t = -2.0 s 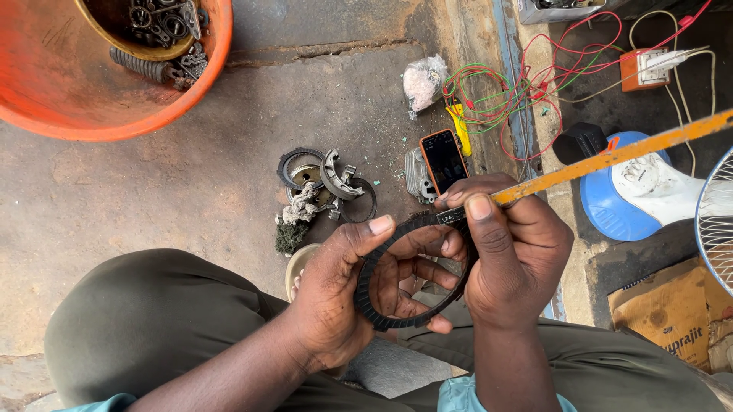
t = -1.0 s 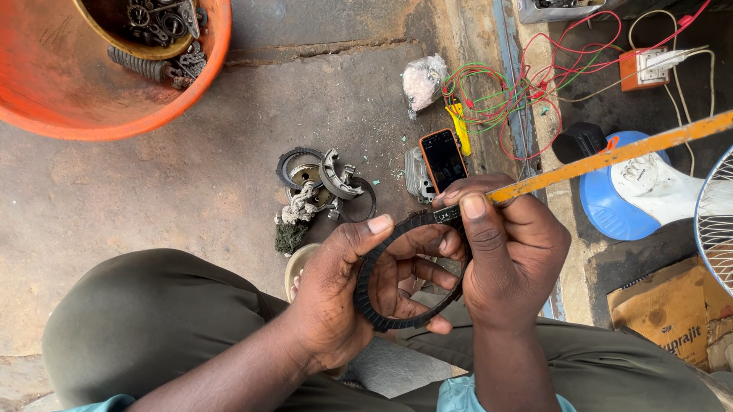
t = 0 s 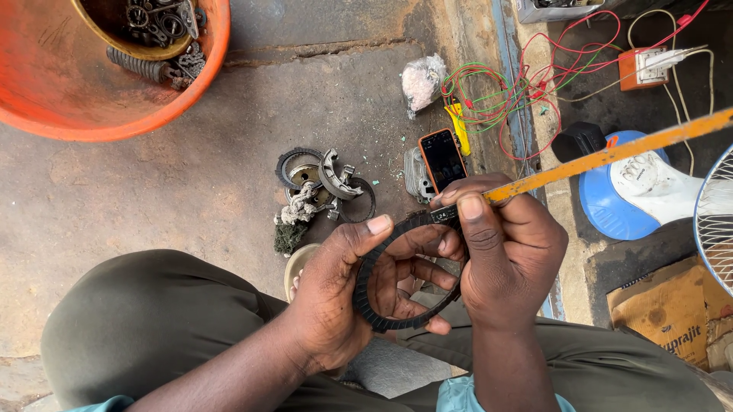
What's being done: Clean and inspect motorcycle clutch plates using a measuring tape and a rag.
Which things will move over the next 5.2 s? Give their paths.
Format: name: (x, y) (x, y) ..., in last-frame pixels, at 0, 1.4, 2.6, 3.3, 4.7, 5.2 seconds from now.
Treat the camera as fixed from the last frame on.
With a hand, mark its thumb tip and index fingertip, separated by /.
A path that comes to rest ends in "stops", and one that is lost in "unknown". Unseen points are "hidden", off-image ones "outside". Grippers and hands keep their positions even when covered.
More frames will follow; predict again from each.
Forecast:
orange hacksaw blade: (589, 164) (579, 162) (572, 156) (577, 156) (589, 166) (578, 162)

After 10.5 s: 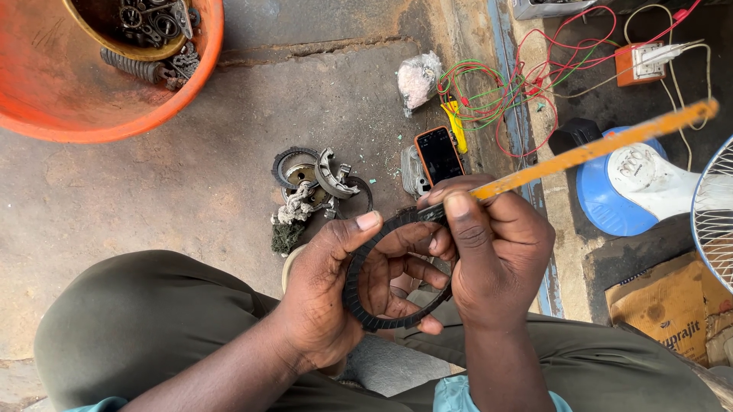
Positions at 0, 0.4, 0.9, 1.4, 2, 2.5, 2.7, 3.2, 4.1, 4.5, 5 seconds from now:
black grooved clutch plate: (402, 270) (402, 270) (408, 265) (412, 251) (368, 250) (366, 257) stops
orange hacksaw blade: (567, 160) (568, 158) (579, 163) (600, 185) (597, 191) (597, 181) (593, 188) (590, 192) (597, 183) (589, 195) (589, 189)
left hand: (363, 210)/(444, 238) (361, 211)/(440, 234) (358, 208)/(442, 235) (443, 341)/(427, 181) (290, 244)/(433, 173) (292, 236)/(448, 189) (287, 229)/(440, 207) (294, 233)/(447, 197) (292, 230)/(452, 211) (293, 231)/(444, 206) (301, 238)/(448, 203)
right hand: (457, 199)/(441, 206) (462, 195)/(444, 202) (475, 187)/(457, 195) (518, 187)/(494, 188) (506, 208)/(496, 200) (509, 211)/(504, 206) (502, 212)/(518, 206) (490, 213)/(508, 203) (503, 211)/(517, 205) (488, 215)/(506, 209) (480, 213)/(496, 204)

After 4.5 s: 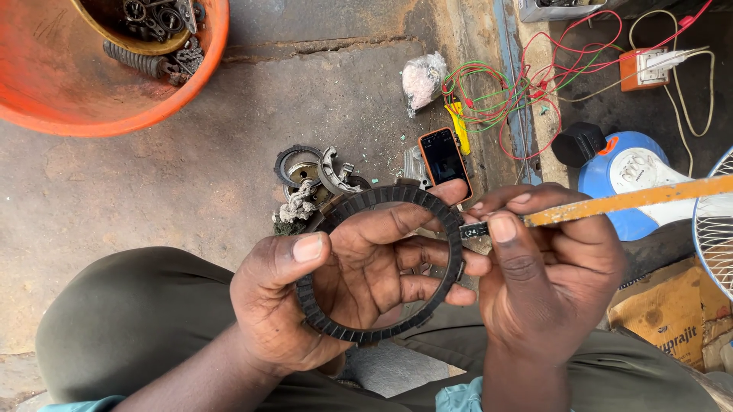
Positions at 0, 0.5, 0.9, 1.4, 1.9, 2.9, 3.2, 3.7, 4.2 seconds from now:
orange hacksaw blade: (605, 205) (604, 199) (606, 203) (600, 205) (595, 206) (602, 204) (605, 204) (602, 189) (586, 189)
left hand: (311, 238)/(458, 213) (320, 246)/(462, 210) (315, 243)/(457, 204) (308, 242)/(451, 206) (309, 253)/(447, 218) (309, 251)/(453, 199) (312, 264)/(449, 198) (318, 271)/(442, 202) (316, 235)/(448, 196)
right hand: (501, 223)/(519, 217) (492, 220)/(509, 211) (490, 223)/(507, 216) (480, 221)/(495, 212) (474, 222)/(489, 213) (489, 218)/(502, 209) (485, 222)/(498, 210) (474, 215)/(495, 199) (496, 215)/(491, 202)

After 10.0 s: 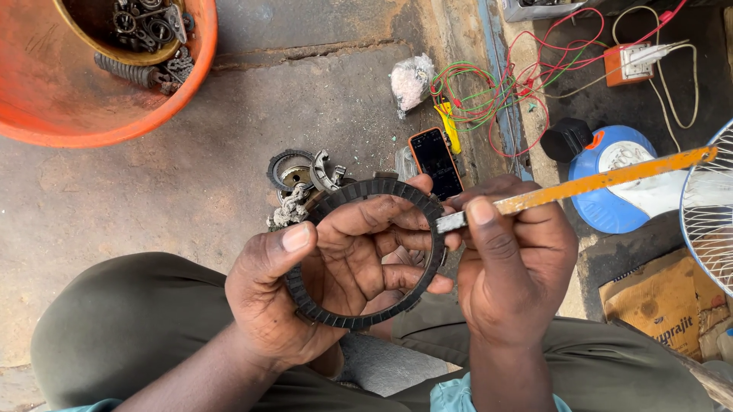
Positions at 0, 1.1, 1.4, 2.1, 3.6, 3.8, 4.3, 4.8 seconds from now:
orange hacksaw blade: (577, 187) (579, 192) (581, 192) (585, 191) (592, 196) stops

